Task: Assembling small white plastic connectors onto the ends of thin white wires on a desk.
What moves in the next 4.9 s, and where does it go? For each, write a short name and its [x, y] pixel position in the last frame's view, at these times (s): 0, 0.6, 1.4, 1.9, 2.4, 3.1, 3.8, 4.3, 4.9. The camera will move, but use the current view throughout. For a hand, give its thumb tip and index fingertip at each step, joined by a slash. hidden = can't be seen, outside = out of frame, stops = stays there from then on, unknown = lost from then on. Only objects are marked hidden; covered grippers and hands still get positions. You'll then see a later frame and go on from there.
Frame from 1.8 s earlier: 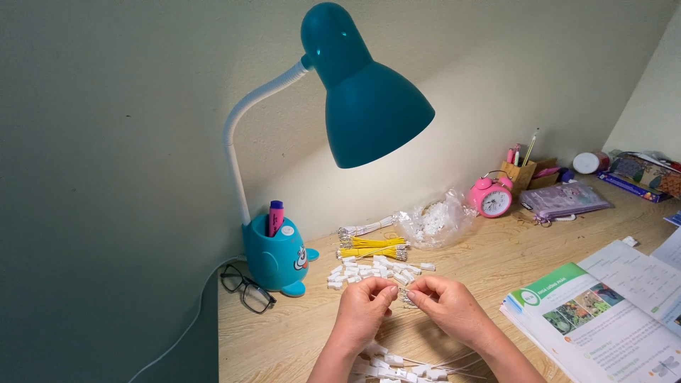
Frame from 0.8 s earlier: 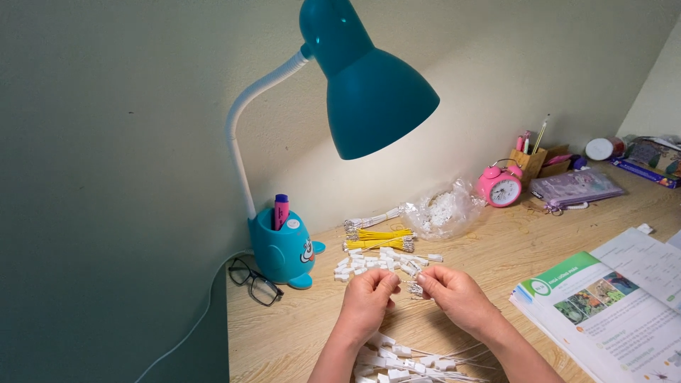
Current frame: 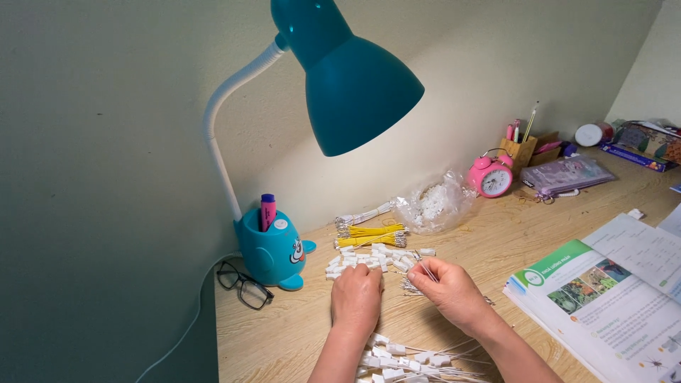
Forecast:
white plastic connector: hidden [380, 271] [380, 272] [383, 273] [386, 276] [390, 277] [391, 277] [394, 278] [400, 318]
small bunch of thin white wires: [428, 270] [422, 275] [423, 275] [423, 276] [422, 277] [421, 276] [419, 278] [419, 279] [419, 258]
left hand: [375, 282]/[374, 286] [378, 271]/[376, 263] [378, 272]/[373, 266] [378, 273]/[376, 266] [380, 274]/[377, 268] [385, 276]/[380, 271] [385, 276]/[381, 271] [389, 276]/[388, 270] [400, 317]/[404, 308]
right hand: [411, 274]/[415, 284] [405, 278]/[409, 289] [407, 279]/[412, 292] [408, 280]/[411, 292] [409, 280]/[422, 298] [412, 286]/[409, 293] [404, 279]/[414, 295] [404, 280]/[412, 293] [413, 269]/[406, 278]

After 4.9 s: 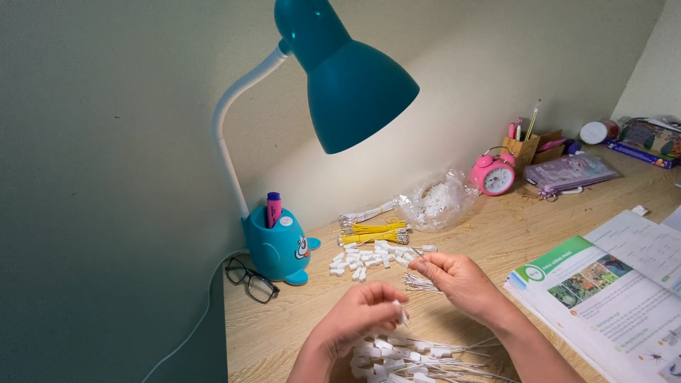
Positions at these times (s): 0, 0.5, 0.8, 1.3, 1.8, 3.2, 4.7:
small bunch of thin white wires: [420, 254] [398, 273] [398, 274] [410, 259] [411, 264] [420, 265] [421, 275]
left hand: [401, 311]/[405, 303] [391, 272]/[391, 272] [391, 274]/[393, 278] [349, 275]/[353, 270] [364, 279]/[363, 276] [374, 279]/[381, 268] [382, 284]/[388, 277]
right hand: [414, 265]/[408, 274] [402, 281]/[412, 300] [404, 279]/[398, 291] [411, 269]/[420, 283] [411, 272]/[417, 285] [410, 275]/[416, 286] [411, 280]/[418, 295]

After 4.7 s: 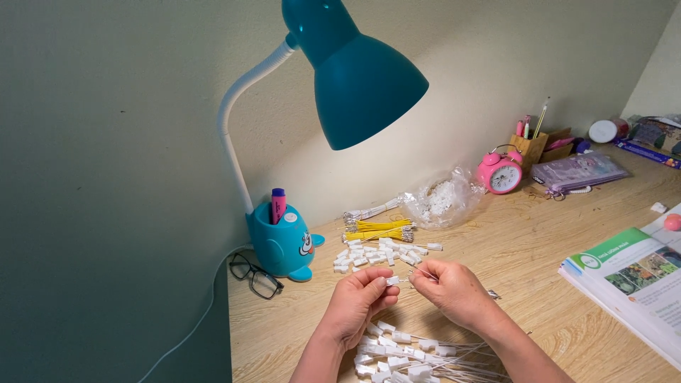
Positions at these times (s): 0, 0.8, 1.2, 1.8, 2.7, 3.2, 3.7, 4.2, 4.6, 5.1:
small bunch of thin white wires: [425, 272] [403, 269] [407, 270] [406, 275] [414, 261] [411, 262] [410, 263] [410, 266] [409, 264] [403, 270]
left hand: [385, 280]/[392, 273] [386, 278]/[392, 272] [384, 276]/[388, 269] [387, 281]/[390, 275] [367, 268]/[376, 262] [382, 257]/[385, 259] [372, 259]/[377, 254] [360, 281]/[364, 283] [373, 281]/[369, 271] [385, 270]/[383, 260]
right hand: [415, 277]/[421, 292] [402, 280]/[411, 292] [400, 276]/[407, 289] [402, 280]/[408, 293] [417, 263]/[419, 275] [414, 267]/[414, 276] [415, 269]/[412, 274] [414, 272]/[412, 278] [414, 268]/[411, 275] [408, 273]/[406, 277]

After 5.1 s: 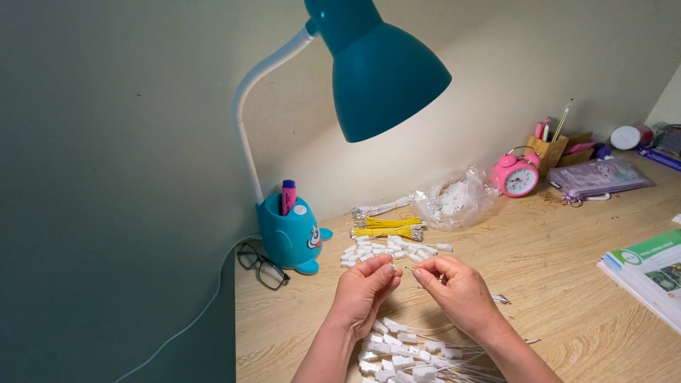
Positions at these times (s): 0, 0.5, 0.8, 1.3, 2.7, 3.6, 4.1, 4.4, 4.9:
white plastic connector: [395, 268] [397, 272] [396, 275] [395, 275] [397, 276] [403, 280] [401, 278] [403, 281] [377, 311]
small bunch of thin white wires: [411, 269] [410, 273] [413, 274] [412, 274] [416, 278] [413, 280] [410, 280] [411, 282] [432, 328]
left hand: [393, 268]/[391, 258] [395, 273]/[397, 264] [396, 278]/[395, 266] [397, 284]/[396, 267] [393, 280]/[396, 270] [399, 282]/[401, 271] [398, 279]/[398, 270] [400, 282]/[401, 274] [399, 288]/[402, 299]
right hand: [416, 273]/[414, 276] [417, 276]/[415, 278] [420, 274]/[419, 281] [423, 275]/[425, 286] [421, 277]/[430, 294] [416, 279]/[420, 284] [412, 281]/[416, 288] [412, 282]/[415, 289] [452, 268]/[447, 268]

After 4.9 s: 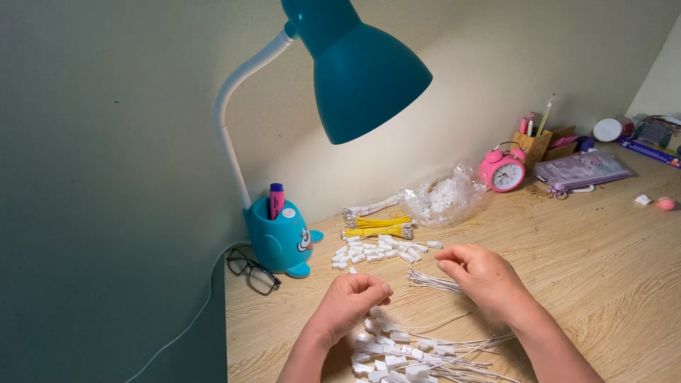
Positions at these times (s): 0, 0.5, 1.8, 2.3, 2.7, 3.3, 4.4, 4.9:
white plastic connector: [353, 270] [354, 273] [398, 270] [384, 266] [388, 271] [397, 277] [401, 275] [396, 273]
thin white wire: hidden hidden [415, 263] [411, 267] [407, 270] stops
left hand: [390, 287]/[393, 297] [343, 273]/[346, 261] [395, 271]/[397, 266] [379, 267]/[384, 256] [381, 268]/[387, 263] [389, 275]/[395, 269] [395, 272]/[395, 267] [389, 269]/[390, 264]
right hand: [442, 264]/[437, 264] [437, 279]/[439, 287] [424, 262]/[421, 266] [418, 267]/[425, 282] [415, 269]/[423, 283] [416, 274]/[423, 285] [415, 275]/[420, 285] [409, 275]/[414, 283]

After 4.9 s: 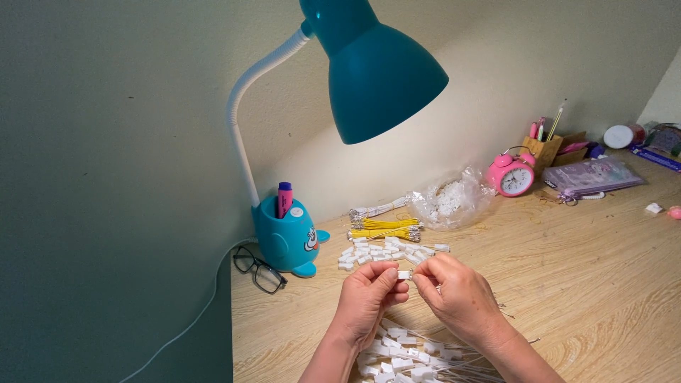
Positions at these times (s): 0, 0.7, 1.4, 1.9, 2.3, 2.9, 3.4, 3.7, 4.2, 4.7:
white plastic connector: [403, 274] [384, 277] hidden hidden hidden hidden hidden hidden hidden hidden
small bunch of thin white wires: hidden hidden [432, 277] [421, 288] [416, 288] [415, 286] [417, 283] [418, 276] stops
left hand: [397, 271]/[397, 266] [379, 271]/[386, 266] [393, 288]/[397, 288] [404, 291]/[406, 284] [402, 287]/[406, 288] [404, 285]/[408, 280] [406, 291]/[411, 280] [402, 288]/[403, 275] [360, 265]/[360, 254] [358, 271]/[367, 268]
right hand: [417, 277]/[422, 285] [438, 275]/[436, 284] [446, 279]/[450, 291] [434, 284]/[438, 298] [428, 287]/[430, 296] [425, 278]/[434, 297] [423, 275]/[423, 285] [426, 275]/[429, 286] stops

